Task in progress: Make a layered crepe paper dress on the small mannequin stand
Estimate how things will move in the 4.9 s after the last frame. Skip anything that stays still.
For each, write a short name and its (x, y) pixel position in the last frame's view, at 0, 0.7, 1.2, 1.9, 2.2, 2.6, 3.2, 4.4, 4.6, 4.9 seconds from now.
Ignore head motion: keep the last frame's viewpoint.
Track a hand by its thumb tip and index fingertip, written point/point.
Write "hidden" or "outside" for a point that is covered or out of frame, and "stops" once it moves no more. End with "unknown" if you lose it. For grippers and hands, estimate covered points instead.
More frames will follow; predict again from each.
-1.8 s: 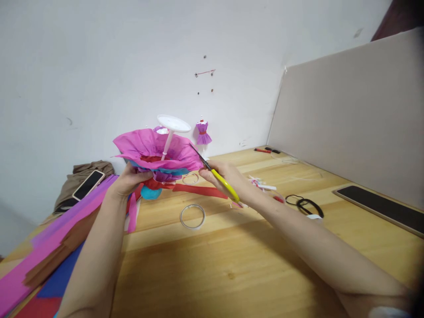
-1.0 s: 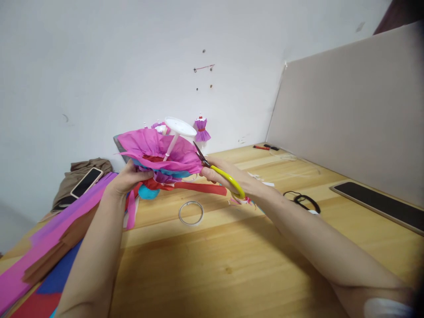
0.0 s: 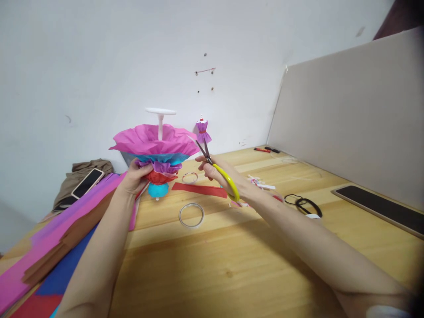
left hand: (156, 165)/(153, 156) (156, 167)/(153, 160) (158, 168)/(154, 159) (159, 168)/(157, 159) (159, 168)/(159, 160) (160, 168)/(159, 161) (158, 167)/(156, 160) (160, 174)/(155, 162) stops
right hand: (197, 165)/(194, 163) (194, 169)/(194, 165) (195, 168)/(196, 168) (194, 167)/(197, 169) (194, 167)/(198, 172) (196, 165)/(203, 175) (196, 165)/(211, 175) (195, 171)/(206, 176) stops

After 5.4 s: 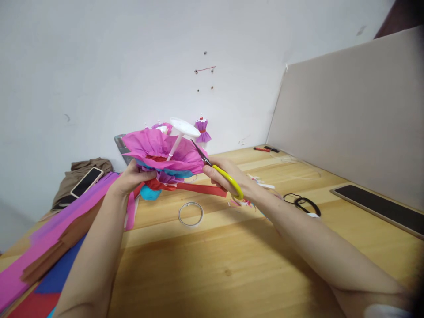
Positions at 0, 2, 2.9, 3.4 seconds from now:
scissors with yellow and red handles: (217, 170) (218, 170) (219, 171) (227, 191)
right hand: (196, 168)/(209, 176) (197, 173)/(210, 180) (199, 168)/(211, 177) (210, 205)/(226, 200)

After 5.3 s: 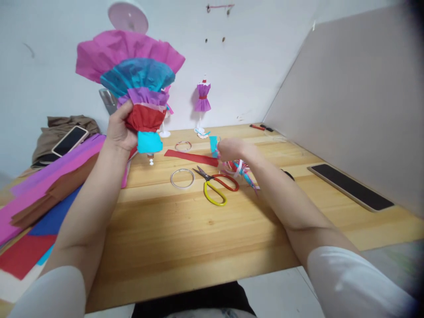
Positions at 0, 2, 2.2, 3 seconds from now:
small mannequin stand with layered pink, blue, purple and red paper dress: (138, 88) (189, 141) stops
left hand: (137, 100)/(138, 105) (179, 151)/(183, 141) stops

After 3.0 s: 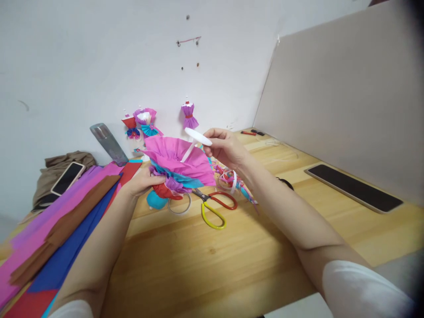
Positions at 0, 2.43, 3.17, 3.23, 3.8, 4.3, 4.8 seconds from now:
small mannequin stand with layered pink, blue, purple and red paper dress: (178, 168) (186, 171) (188, 171) (185, 170) (142, 150) (137, 147) (147, 154)
scissors with yellow and red handles: (211, 203) (211, 203) (211, 203) (211, 203) (208, 206) (212, 203) (214, 151)
left hand: (169, 181)/(172, 167) (190, 179)/(184, 177) (187, 180)/(182, 176) (184, 176)/(180, 171) (139, 152)/(141, 149) (135, 150)/(136, 150) (144, 155)/(144, 152)
right hand: (202, 144)/(204, 140) (193, 148)/(202, 162) (204, 137)/(201, 149) (214, 133)/(206, 141) (212, 208)/(212, 206) (215, 205)/(213, 206) (204, 158)/(198, 151)

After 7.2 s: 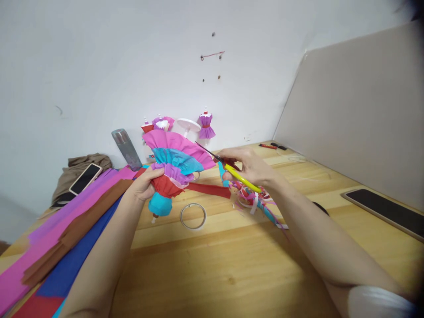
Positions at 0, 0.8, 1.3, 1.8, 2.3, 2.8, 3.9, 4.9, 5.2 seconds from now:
small mannequin stand with layered pink, blue, purple and red paper dress: (174, 167) (174, 167) (174, 166) (174, 166) (174, 166) (181, 167) (187, 171) stops
left hand: (167, 169)/(165, 165) (167, 168)/(165, 166) (167, 169)/(166, 165) (167, 169)/(167, 164) (167, 169)/(167, 165) (178, 170)/(179, 169) (187, 175)/(188, 172) (187, 177)/(187, 174) (187, 177)/(185, 176)
right hand: (213, 178)/(219, 171) (212, 176)/(216, 170) (217, 173)/(220, 168) (216, 176)/(227, 170) (212, 174)/(219, 170) (214, 167)/(218, 161) (212, 173)/(219, 165) (214, 169)/(219, 166) (216, 166)/(219, 165)

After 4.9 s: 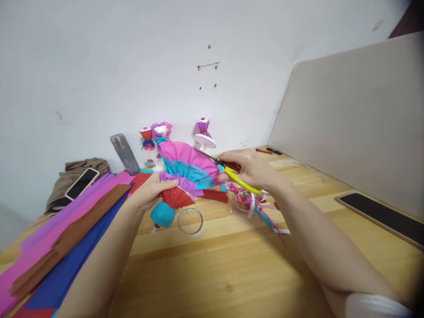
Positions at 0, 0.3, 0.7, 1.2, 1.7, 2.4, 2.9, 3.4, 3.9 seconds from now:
right hand: (211, 174)/(215, 171) (212, 171)/(216, 170) (213, 174)/(221, 172) (210, 175)/(225, 172) (211, 174)/(222, 171) (210, 174)/(224, 173) (213, 171)/(222, 170) (211, 176)/(209, 162) (210, 177)/(208, 162)

